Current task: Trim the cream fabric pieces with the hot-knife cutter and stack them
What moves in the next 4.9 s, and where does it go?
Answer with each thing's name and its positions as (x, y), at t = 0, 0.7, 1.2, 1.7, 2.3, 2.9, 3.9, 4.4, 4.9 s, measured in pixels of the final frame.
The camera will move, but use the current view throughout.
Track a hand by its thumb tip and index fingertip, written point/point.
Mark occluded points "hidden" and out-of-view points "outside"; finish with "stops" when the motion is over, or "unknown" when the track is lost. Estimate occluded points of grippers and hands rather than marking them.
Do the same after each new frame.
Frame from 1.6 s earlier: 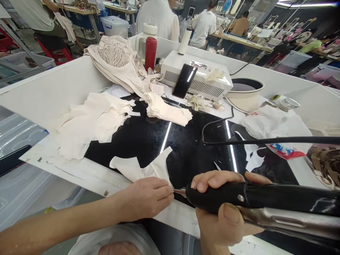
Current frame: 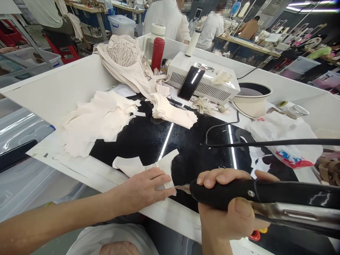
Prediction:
black hot-knife cutter: (267, 199) (257, 186) (260, 199) (260, 201) (259, 201) (260, 191) (253, 185) stops
cream fabric piece: (150, 169) (150, 169) (150, 181) (162, 183) (161, 183) (162, 183) (158, 189) (152, 185) (152, 186)
left hand: (163, 190)/(174, 188) (165, 196)/(174, 188) (166, 212)/(173, 190) (162, 193)/(168, 182) (161, 191)/(171, 185) (161, 191)/(170, 186) (165, 181)/(165, 176) (155, 167)/(167, 174) (156, 171)/(166, 177)
right hand: (234, 192)/(262, 175) (224, 175)/(248, 163) (227, 193)/(253, 176) (226, 195)/(252, 177) (227, 197)/(253, 176) (226, 183)/(253, 169) (217, 175)/(244, 162) stops

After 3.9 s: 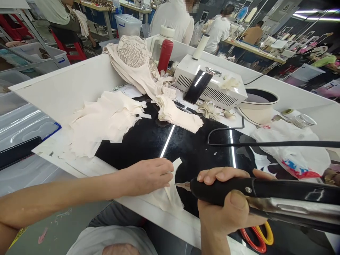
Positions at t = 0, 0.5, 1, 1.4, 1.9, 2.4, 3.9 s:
black hot-knife cutter: (266, 197) (263, 198) (263, 196) (258, 184) (254, 178) (258, 171) (305, 175)
cream fabric piece: (162, 193) (156, 189) (156, 189) (157, 189) (158, 188) (157, 190) (175, 128)
left hand: (170, 185)/(169, 180) (159, 170)/(171, 178) (160, 174)/(170, 181) (159, 173)/(171, 181) (159, 172)/(172, 182) (157, 172)/(170, 180) (168, 125)/(165, 121)
right hand: (231, 186)/(259, 174) (232, 186)/(257, 175) (232, 186)/(258, 173) (222, 170)/(248, 163) (219, 163)/(245, 156) (214, 159)/(237, 151) (182, 134)/(179, 139)

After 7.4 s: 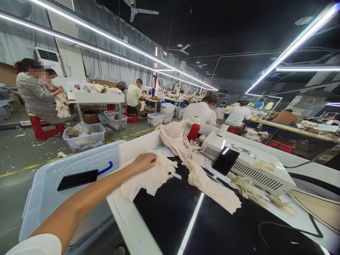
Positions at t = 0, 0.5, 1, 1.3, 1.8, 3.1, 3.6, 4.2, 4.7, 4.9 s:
cream fabric piece: (151, 172) (146, 170) (177, 236) (180, 244) (179, 251) outside outside outside (198, 251) (200, 251)
left hand: (158, 163)/(157, 160) (153, 153)/(152, 156) (188, 221)/(181, 217) (202, 232)/(191, 232) (193, 223)/(186, 231) (175, 247)/(171, 248) outside/(179, 254) (191, 245)/(183, 245) (223, 234)/(214, 232) (223, 236)/(223, 236)

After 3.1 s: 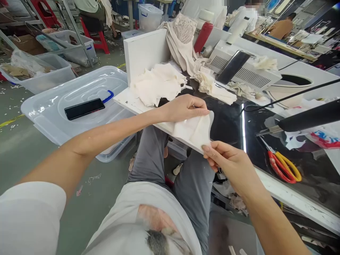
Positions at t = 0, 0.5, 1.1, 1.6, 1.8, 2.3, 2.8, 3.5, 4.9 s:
black hot-knife cutter: (308, 118) (308, 118) (308, 118) (308, 118) (308, 118) (308, 118) outside (325, 82) (322, 83)
cream fabric piece: (192, 129) (194, 133) (197, 132) (213, 122) (210, 124) (213, 135) (207, 136) (206, 136) (210, 139)
left hand: (211, 113)/(201, 120) (212, 119)/(203, 124) (213, 116)/(202, 122) (233, 108)/(222, 112) (227, 113)/(225, 114) (214, 130)/(214, 134) (221, 127)/(219, 123) (218, 127)/(220, 124) (217, 132)/(215, 133)
right hand: (201, 146)/(204, 156) (208, 150)/(207, 162) (215, 146)/(215, 159) (233, 136)/(229, 149) (229, 138)/(226, 145) (296, 132)/(311, 122) (307, 86)/(335, 89) (299, 82)/(312, 77) (290, 85)/(303, 79)

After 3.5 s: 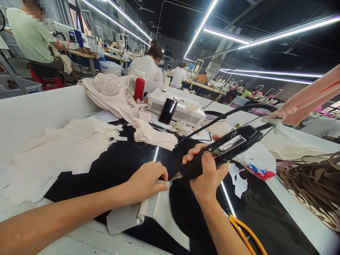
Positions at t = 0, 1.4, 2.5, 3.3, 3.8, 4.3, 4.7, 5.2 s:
black hot-knife cutter: (223, 150) (221, 150) (219, 150) (219, 149) (216, 149) (235, 151) (278, 196) (279, 199)
cream fabric piece: (150, 210) (154, 215) (155, 216) (155, 217) (155, 217) (154, 208) (144, 189) (140, 186)
left hand: (165, 187)/(165, 183) (163, 197)/(161, 199) (163, 197)/(164, 198) (161, 195)/(163, 198) (161, 195)/(163, 198) (160, 190)/(160, 190) (163, 199)/(168, 200) (167, 228)/(170, 213)
right hand: (203, 149)/(214, 139) (197, 153)/(208, 142) (197, 151)/(207, 143) (199, 151)/(208, 144) (196, 152)/(205, 144) (208, 152)/(219, 144) (232, 190)/(240, 173) (235, 194)/(241, 176)

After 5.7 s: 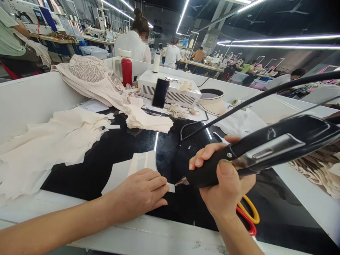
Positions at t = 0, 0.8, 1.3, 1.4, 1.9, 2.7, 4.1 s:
black hot-knife cutter: (260, 151) (260, 150) (258, 156) (256, 156) (256, 160) (245, 164) (223, 144)
left hand: (168, 202)/(169, 189) (168, 203)/(170, 189) (167, 198)/(170, 186) (166, 196)/(170, 187) (154, 181)/(159, 184) (152, 175)/(157, 179) (156, 179)/(158, 183)
right hand: (217, 155)/(228, 141) (215, 154)/(225, 141) (219, 161)/(227, 145) (216, 160)/(225, 145) (216, 163)/(226, 146) (216, 165)/(228, 147) (195, 147)/(206, 135)

